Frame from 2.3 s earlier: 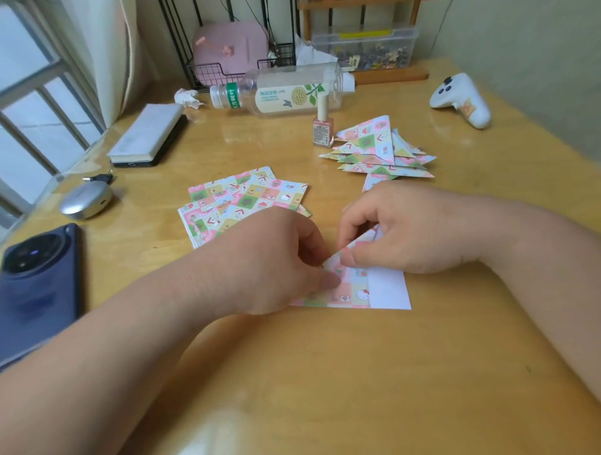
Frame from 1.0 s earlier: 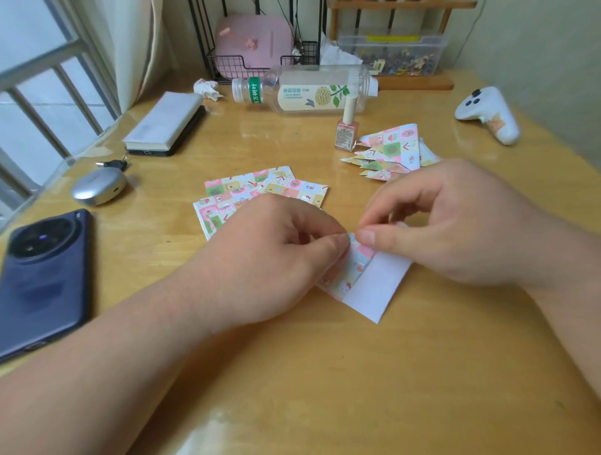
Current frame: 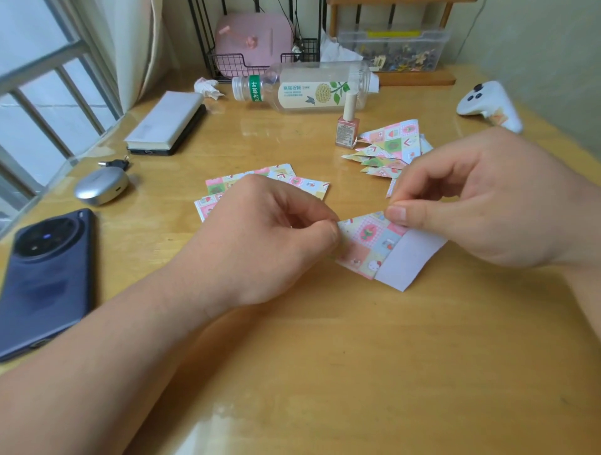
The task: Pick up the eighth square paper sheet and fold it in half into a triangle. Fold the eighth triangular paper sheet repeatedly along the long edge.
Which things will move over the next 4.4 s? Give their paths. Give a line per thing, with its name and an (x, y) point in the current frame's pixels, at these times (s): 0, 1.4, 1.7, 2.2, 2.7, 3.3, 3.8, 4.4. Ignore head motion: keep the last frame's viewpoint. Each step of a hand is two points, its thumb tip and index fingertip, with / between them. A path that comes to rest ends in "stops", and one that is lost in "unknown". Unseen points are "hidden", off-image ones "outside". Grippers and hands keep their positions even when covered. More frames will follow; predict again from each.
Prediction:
pink patterned origami paper sheet: (376, 248) (361, 262) (364, 279) (382, 278) (390, 297) (390, 302) stops
left hand: (334, 228)/(346, 245) (364, 233)/(355, 246) (351, 232)/(349, 244) (343, 252)/(330, 242) (353, 287)/(337, 244) (335, 278)/(317, 275) (333, 284)/(309, 283) (334, 286)/(310, 282)
right hand: (379, 217)/(393, 219) (381, 214)/(391, 218) (364, 209)/(367, 204) (354, 208)/(359, 228) (341, 262)/(334, 252) (339, 269)/(339, 259) (334, 270)/(336, 259) (344, 272)/(336, 259)

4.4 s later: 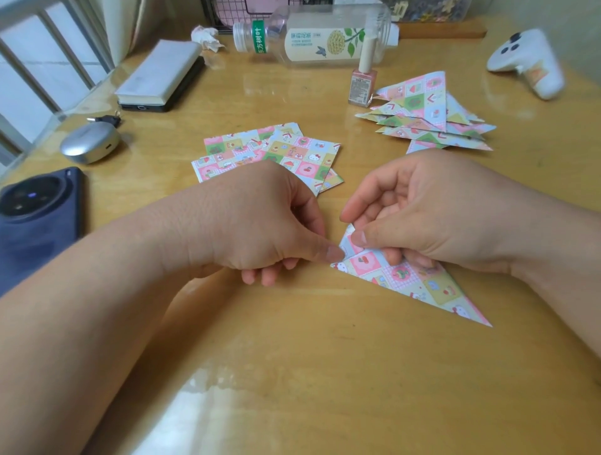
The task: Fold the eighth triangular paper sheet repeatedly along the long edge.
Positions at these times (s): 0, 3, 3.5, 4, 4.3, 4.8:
pink patterned origami paper sheet: (406, 274) (408, 276) (400, 276) (402, 263) (397, 279) (380, 271)
right hand: (355, 241)/(348, 226) (364, 236)/(347, 223) (341, 236)/(344, 246) (350, 226)/(336, 200) (351, 245)/(364, 229) (351, 213)/(348, 220)

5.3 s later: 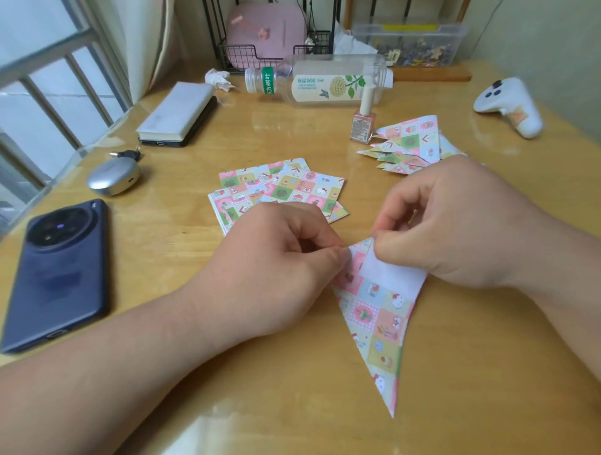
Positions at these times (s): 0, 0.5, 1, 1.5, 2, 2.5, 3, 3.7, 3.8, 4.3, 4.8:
pink patterned origami paper sheet: (378, 300) (377, 294) (388, 292) (390, 279) (371, 238) (360, 226) (366, 232) (366, 233) (365, 233) (370, 234) (372, 226)
left hand: (341, 253)/(345, 275) (344, 242)/(347, 259) (332, 249)/(336, 266) (365, 253)/(356, 265) (331, 218)/(336, 229) (321, 210)/(332, 210) (313, 218)/(323, 211) (328, 233)/(325, 219) (327, 236)/(325, 221) (331, 246)/(325, 220) (309, 234)/(319, 176)
right hand: (380, 243)/(380, 248) (352, 235)/(347, 239) (360, 234)/(360, 238) (362, 225)/(372, 224) (366, 224)/(343, 211) (361, 218)/(349, 210) (372, 234)/(365, 207) (373, 224)/(367, 189) (360, 230)/(359, 183) (366, 230)/(353, 183) (361, 229)/(372, 172)

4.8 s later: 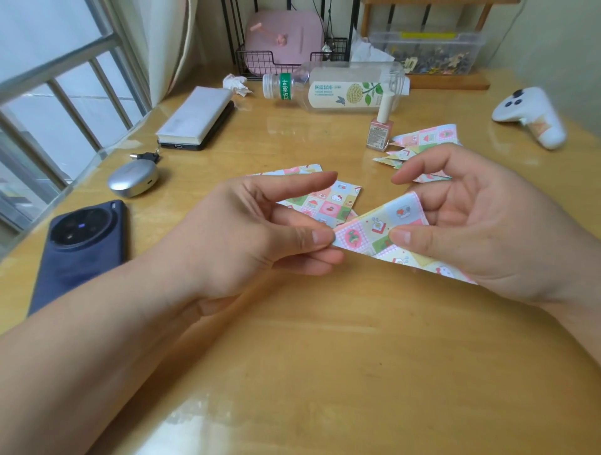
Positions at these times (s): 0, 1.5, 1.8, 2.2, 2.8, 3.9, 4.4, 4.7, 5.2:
pink patterned origami paper sheet: (393, 236) (401, 278) (400, 274) (401, 267) (412, 287) (409, 274) (386, 250) (387, 238) (387, 231)
left hand: (329, 243)/(339, 185) (363, 248)/(365, 260) (358, 249)/(356, 262) (356, 246)/(349, 261) (350, 254)/(357, 271) (375, 255)/(365, 271) (356, 242)/(345, 257) (353, 249)/(353, 193) (352, 245)/(351, 202)
right hand: (382, 240)/(393, 181) (386, 244)/(377, 247) (412, 249)/(397, 243) (423, 206)/(412, 210) (373, 256)/(369, 262) (368, 246)/(380, 246) (427, 213)/(422, 228) (385, 261)/(405, 261) (395, 265)/(378, 246)

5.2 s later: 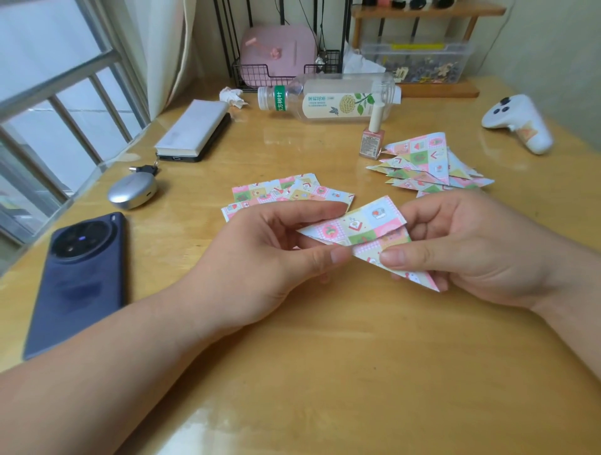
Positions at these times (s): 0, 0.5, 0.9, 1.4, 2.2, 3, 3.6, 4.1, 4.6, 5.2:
pink patterned origami paper sheet: (377, 238) (357, 220) (357, 219) (363, 237) (402, 257) (383, 275) (383, 289) (387, 308) (392, 288) (373, 309)
left hand: (344, 252)/(343, 211) (324, 216)/(338, 235) (324, 222)/(340, 239) (325, 230)/(336, 236) (315, 244)/(336, 250) (352, 255)/(345, 269) (360, 269)/(354, 277) (349, 302)/(335, 307) (339, 260)/(331, 276) (348, 252)/(338, 275)
right hand: (385, 271)/(369, 253) (365, 270)/(375, 180) (371, 260)/(370, 216) (368, 267)/(384, 225) (419, 233)/(387, 238) (363, 275)/(346, 190) (361, 269)/(363, 143) (365, 295)/(345, 198) (385, 280)/(368, 155) (365, 252)/(369, 160)

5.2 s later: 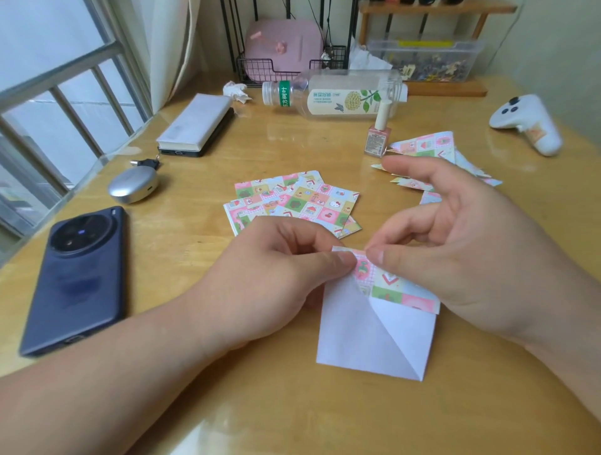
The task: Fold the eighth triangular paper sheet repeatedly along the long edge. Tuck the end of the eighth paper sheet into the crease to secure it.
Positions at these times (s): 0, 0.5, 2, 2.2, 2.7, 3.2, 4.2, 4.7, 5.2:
pink patterned origami paper sheet: (377, 311) (372, 302) (421, 315) (423, 296) (407, 259) (402, 243) (386, 289) (386, 292) (369, 286)
left hand: (353, 252)/(342, 275) (356, 238)/(348, 262) (359, 280)/(365, 262) (363, 283)/(367, 269) (364, 268)/(348, 272) (342, 240)/(348, 230) (341, 286)/(344, 293) (405, 396)/(345, 302) (388, 390)/(347, 305)
right hand: (371, 252)/(376, 158) (383, 246)/(385, 172) (387, 266)/(381, 268) (381, 263)/(376, 266) (405, 248)/(383, 251) (386, 222)/(397, 236) (362, 263)/(370, 244) (373, 259)/(384, 251) (378, 299)/(394, 308)

